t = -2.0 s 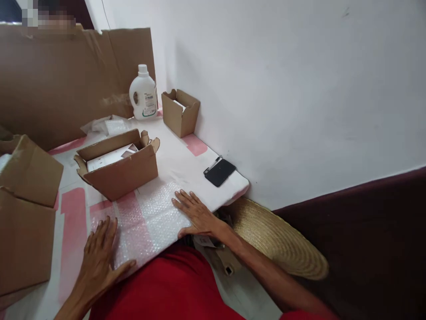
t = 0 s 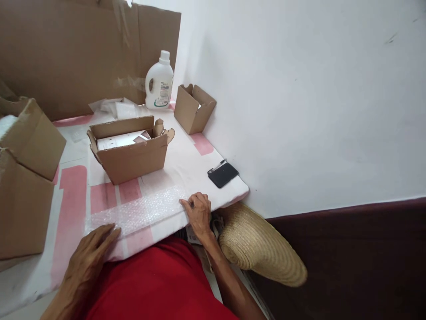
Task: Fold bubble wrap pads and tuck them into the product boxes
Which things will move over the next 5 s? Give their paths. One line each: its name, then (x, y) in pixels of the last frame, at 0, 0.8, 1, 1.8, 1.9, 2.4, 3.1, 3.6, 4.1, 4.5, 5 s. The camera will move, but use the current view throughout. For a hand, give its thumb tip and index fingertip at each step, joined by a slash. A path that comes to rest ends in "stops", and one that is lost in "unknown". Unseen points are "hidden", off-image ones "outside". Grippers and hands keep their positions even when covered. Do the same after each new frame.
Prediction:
clear bubble wrap sheet: (136, 212) (147, 213) (147, 213) (147, 214) (148, 214) (166, 219) (172, 211) (171, 206) (173, 204) (173, 205) (181, 198)
left hand: (103, 247)/(118, 231) (130, 249)/(133, 233) (129, 250)/(133, 233) (118, 253)/(128, 241) (117, 257)/(127, 246) (160, 235)/(171, 219) (170, 208)/(175, 204) (162, 191)/(162, 183) (167, 230)/(176, 223) (166, 226)/(174, 223) (181, 189)/(182, 181)
right hand: (183, 199)/(188, 207) (195, 195)/(197, 195) (148, 242)/(149, 220) (173, 215)/(169, 213) (173, 215)/(168, 212) (168, 243)/(157, 242) (180, 222)/(178, 232) (176, 211)/(177, 223) (178, 211)/(179, 218) (179, 235)/(177, 205) (187, 204)/(185, 210)

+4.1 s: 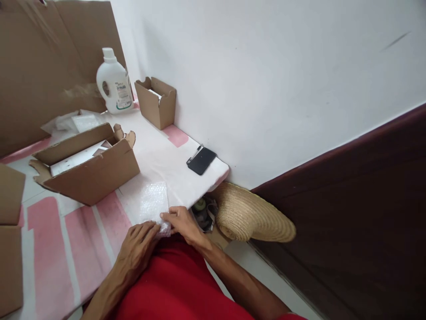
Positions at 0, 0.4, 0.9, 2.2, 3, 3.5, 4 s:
clear bubble wrap sheet: (154, 209) (155, 210) (161, 200) (159, 199) (76, 157) (67, 153) (73, 152)
left hand: (154, 238)/(161, 227) (151, 234)/(160, 228) (157, 192)/(157, 184) (150, 204)/(162, 194) (84, 187)/(84, 174) (94, 181)/(93, 180) (78, 159)/(80, 149)
right hand: (161, 215)/(165, 220) (169, 238)/(159, 208) (168, 205)/(169, 211) (165, 208)/(161, 193) (98, 163)/(91, 161) (83, 177)/(92, 169) (91, 162)/(79, 148)

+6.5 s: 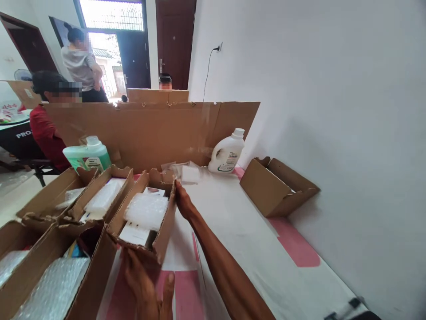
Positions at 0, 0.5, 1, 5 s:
open cardboard box with torn tabs and white product: (144, 218) (135, 200) stops
clear bubble wrap sheet: (146, 210) (136, 194) (131, 195) (131, 195)
clear bubble wrap sheet: hidden (171, 178) (171, 178) outside
left hand: (168, 269)/(130, 250) (159, 242)/(127, 228) (190, 218)/(180, 199) unknown
right hand: (178, 178)/(163, 179) (157, 168)/(147, 176) (260, 180)/(269, 169) outside

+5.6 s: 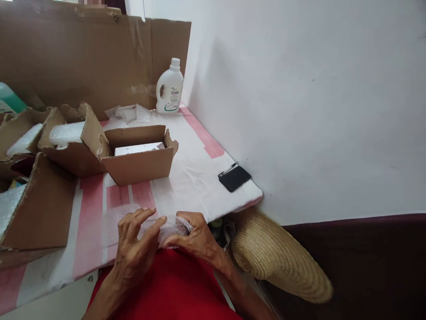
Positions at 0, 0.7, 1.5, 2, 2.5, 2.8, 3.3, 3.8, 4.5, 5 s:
open cardboard box with white product: (138, 155) (138, 155) (138, 155) (138, 155) (138, 155) (138, 146) (136, 142) stops
clear bubble wrap sheet: (146, 229) (155, 219) (152, 212) (155, 213) (155, 217) (152, 217) (160, 212) (155, 222) (151, 209) (151, 213)
left hand: (152, 231)/(161, 220) (175, 243)/(182, 237) (128, 217)/(126, 197) (137, 210)/(126, 196) (144, 190)/(142, 179) (145, 181)/(143, 171) (137, 245)/(137, 210) (104, 253)/(117, 236) (106, 232)/(103, 230) (106, 236)/(103, 235)
right hand: (162, 240)/(183, 235) (178, 178)/(178, 191) (106, 227)/(111, 199) (178, 192)/(184, 175) (171, 185)/(178, 170) (161, 172)/(166, 156) (199, 233)/(190, 197) (206, 220)/(195, 208) (199, 200)/(200, 206) (194, 196)/(202, 206)

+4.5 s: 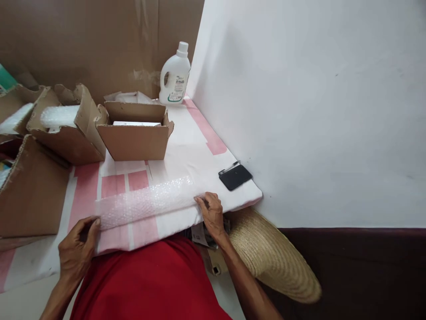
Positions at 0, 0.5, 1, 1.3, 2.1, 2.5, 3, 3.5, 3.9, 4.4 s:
clear bubble wrap sheet: (146, 203) (147, 207) (145, 207) (144, 205) (144, 204) (150, 211) (150, 214) (150, 217) stops
left hand: (98, 223)/(96, 220) (98, 227)/(95, 225) (140, 231)/(148, 214) (144, 231)/(150, 213) (146, 230)/(152, 212) (139, 243)/(142, 221) (104, 252)/(121, 235) (105, 253)/(122, 237) (105, 252)/(121, 237) (102, 253)/(120, 238)
right hand: (197, 196)/(197, 202) (192, 192)/(199, 202) (191, 191)/(200, 201) (172, 202)/(176, 193) (174, 210)/(177, 192) (180, 215)/(175, 208) (191, 178)/(190, 179) (196, 180)/(194, 182) (197, 182)/(196, 183) (194, 181)/(190, 180)

